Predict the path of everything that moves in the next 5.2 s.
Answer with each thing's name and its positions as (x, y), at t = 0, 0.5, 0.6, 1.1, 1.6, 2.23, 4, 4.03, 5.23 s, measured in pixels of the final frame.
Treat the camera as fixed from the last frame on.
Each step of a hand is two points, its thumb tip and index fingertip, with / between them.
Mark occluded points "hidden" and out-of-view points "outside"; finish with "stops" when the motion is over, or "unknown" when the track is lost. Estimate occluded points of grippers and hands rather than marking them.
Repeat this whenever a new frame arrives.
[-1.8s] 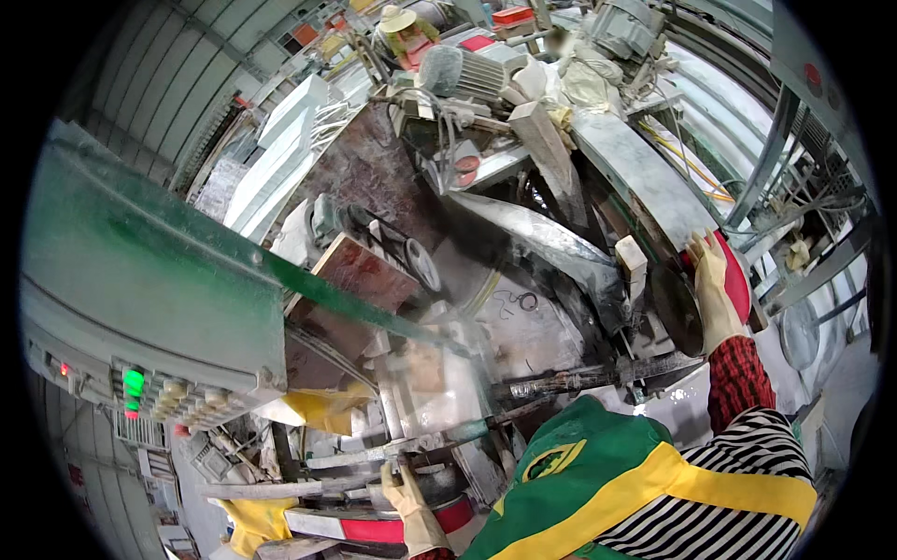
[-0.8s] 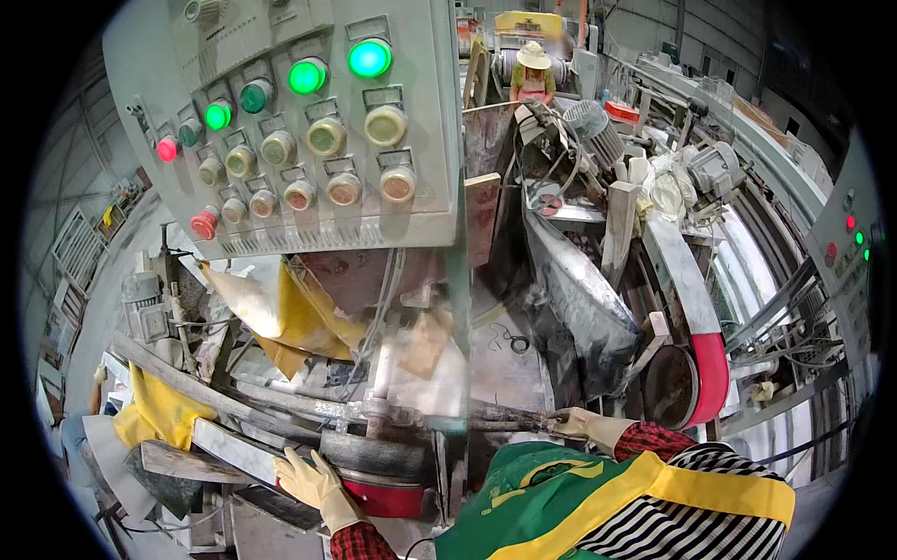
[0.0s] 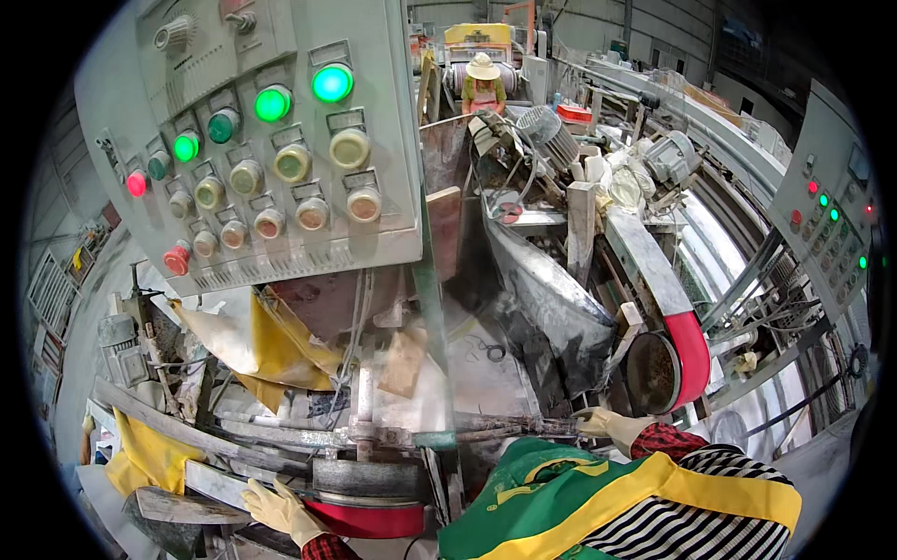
small white marble tile: (252, 497) (260, 495) (262, 497) (269, 497) (283, 501) (451, 393) (677, 312) (677, 312) hidden
left hand: (276, 482)/(250, 482) (286, 478)/(260, 477) (283, 484)/(258, 483) (282, 486)/(259, 485) (290, 490)/(268, 485) (446, 427)/(431, 395) (313, 471)/(290, 463) (304, 473)/(278, 466) (284, 479)/(258, 475)
right hand: (583, 431)/(578, 427) (570, 436)/(562, 427) (566, 437)/(560, 427) (568, 441)/(561, 431) (559, 442)/(551, 437) (515, 403)/(503, 393) (664, 342)/(668, 334) (651, 352)/(652, 344) (558, 436)/(548, 426)

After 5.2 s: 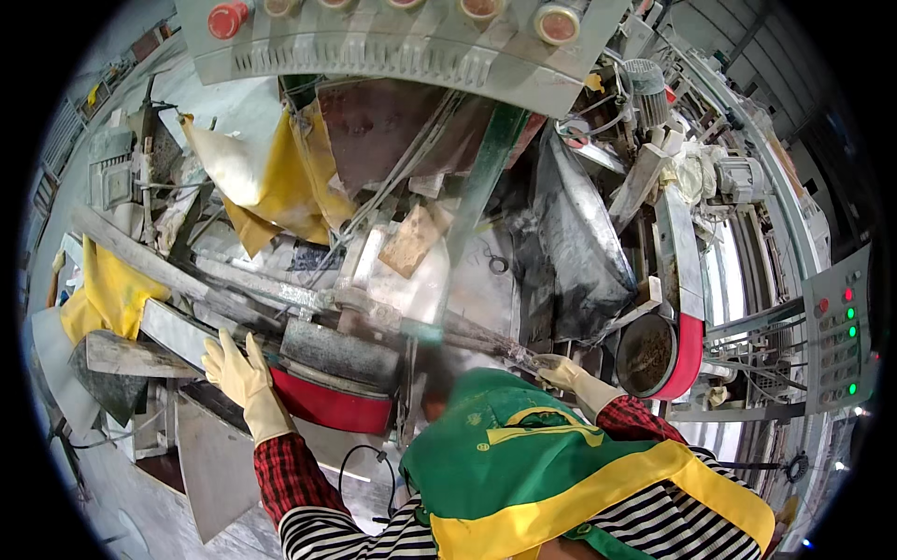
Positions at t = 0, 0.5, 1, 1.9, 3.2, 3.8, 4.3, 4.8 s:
small white marble tile: (224, 358) (226, 364) (230, 367) (261, 388) (680, 322) (679, 316) (688, 305) hidden
small white marble tile: hidden hidden hidden hidden hidden hidden (245, 389) (271, 381)
left hand: (247, 339)/(219, 331) (249, 341)/(224, 334) (251, 343)/(225, 337) (284, 368)/(250, 369) (408, 328)/(398, 304) (332, 334)/(319, 315) (264, 361)/(236, 353) (292, 359)/(275, 358)
right hand: (537, 372)/(530, 358) (539, 374)/(532, 360) (523, 369)/(517, 357) (553, 395)/(549, 385) (673, 315)/(685, 331) (677, 320)/(681, 320) (561, 336)/(556, 330) (566, 338)/(555, 341)

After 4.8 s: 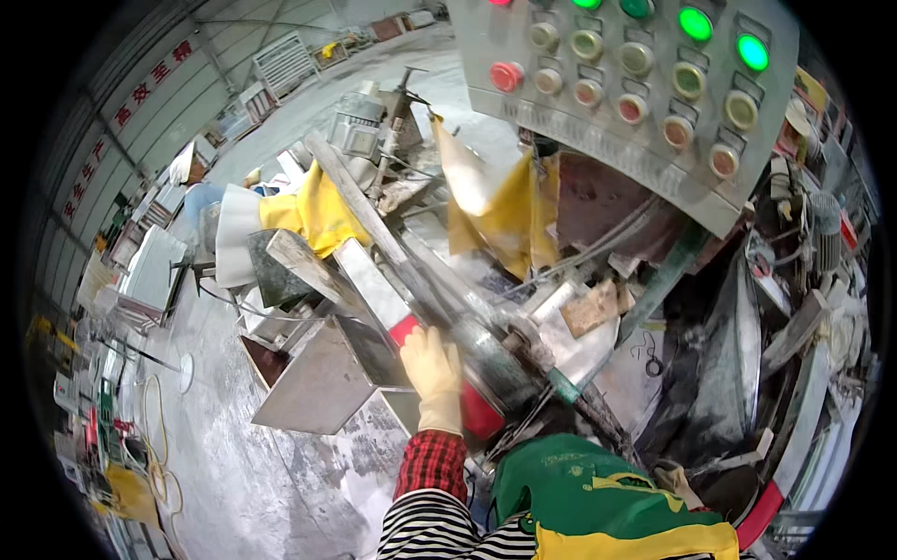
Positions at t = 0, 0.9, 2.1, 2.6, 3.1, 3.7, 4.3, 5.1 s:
small white marble tile: (425, 350) (428, 362) (453, 373) (405, 354) (407, 352) (410, 351) (726, 400) (787, 480)
left hand: (452, 344)/(439, 336) (458, 355)/(441, 344) (471, 366)/(454, 350) (422, 333)/(386, 311) (423, 330)/(403, 308) (433, 342)/(415, 319) (686, 424)/(716, 394) (657, 424)/(660, 405)
right hand: (671, 457)/(662, 455) (644, 461)/(645, 453) (631, 469)/(631, 461) (624, 457)/(624, 450) (634, 517)/(636, 511) (634, 468)/(636, 460) (688, 417)/(697, 395) (773, 472)/(775, 488)

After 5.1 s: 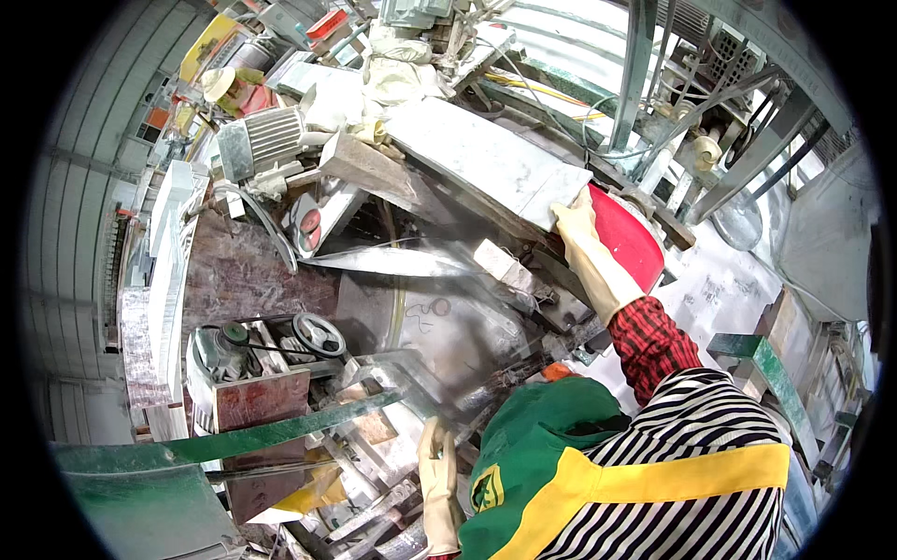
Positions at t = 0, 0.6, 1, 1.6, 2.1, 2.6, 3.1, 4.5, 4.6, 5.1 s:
small white marble tile: hidden hidden hidden outside outside outside outside (567, 198) (564, 198) (553, 199)
left hand: (451, 436)/(437, 420) (440, 465)/(427, 453) (382, 536)/(374, 534) outside outside outside outside (430, 453)/(420, 442) (425, 460)/(416, 449) (400, 505)/(396, 498)
right hand: (552, 202)/(580, 179) (579, 193)/(580, 184) (482, 304)/(475, 285) (468, 390)/(456, 375) (463, 408)/(449, 395) (490, 411)/(477, 398) (507, 402)/(494, 388) (552, 214)/(597, 189) (553, 217)/(592, 189) (545, 222)/(550, 203)

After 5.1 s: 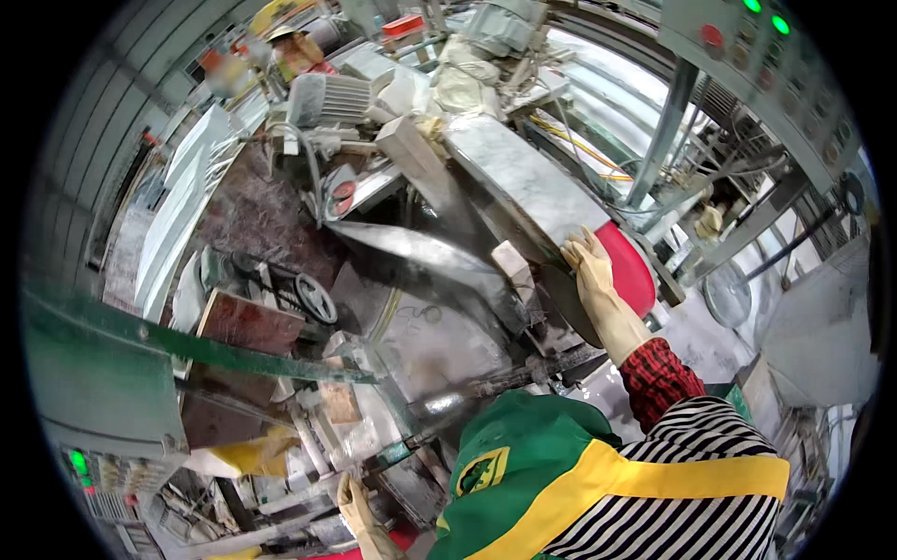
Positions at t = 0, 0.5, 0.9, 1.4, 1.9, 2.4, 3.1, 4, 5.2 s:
small white marble tile: hidden hidden outside outside outside outside outside (331, 512) (410, 399)
left hand: (353, 476)/(349, 469) (327, 517)/(307, 524) (318, 545)/outside (305, 544)/(295, 557) (302, 544)/(294, 557) (307, 542)/(296, 557) (310, 541)/(298, 557) (369, 504)/(336, 506) (415, 405)/(417, 390)
right hand: (574, 240)/(580, 228) (485, 348)/(475, 336) (454, 364)/(443, 352) (459, 370)/(449, 357) (459, 376)/(446, 364) (460, 388)/(450, 378) (465, 389)/(457, 380) (435, 427)/(425, 414) (423, 373)/(422, 352)

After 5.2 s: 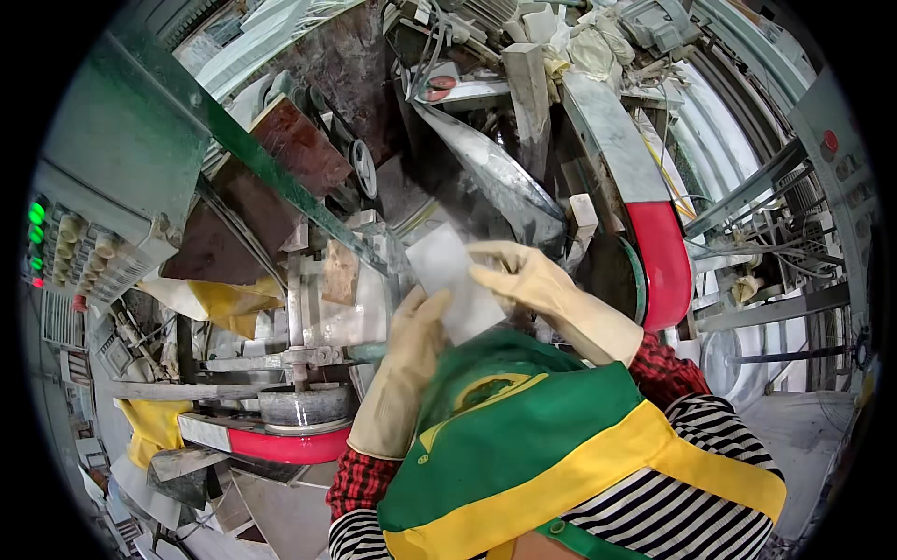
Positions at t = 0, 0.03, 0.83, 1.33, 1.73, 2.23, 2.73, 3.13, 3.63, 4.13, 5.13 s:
small white marble tile: (454, 283) (456, 280) (574, 245) (659, 215) (652, 208) (652, 208) hidden hidden hidden hidden hidden
small white marble tile: hidden hidden hidden hidden hidden hidden (239, 437) (242, 436) (259, 442) (340, 309) (560, 253)
left hand: (445, 296)/(449, 283) (445, 292)/(448, 281) (533, 290)/(521, 262) (446, 292)/(439, 277) (391, 311)/(388, 301) (291, 357)/(285, 354) (252, 420)/(233, 443) (249, 419)/(232, 439) (272, 431)/(255, 449) (374, 341)/(327, 310) (541, 267)/(529, 228)
right hand: (473, 264)/(472, 246) (480, 281)/(477, 259) (578, 265)/(565, 243) (638, 218)/(649, 216) (653, 227)/(659, 225) (555, 242)/(554, 226) (491, 273)/(484, 259) (485, 287)/(478, 270) (484, 301)/(476, 287) (383, 327)/(374, 292) (579, 277)/(561, 247)

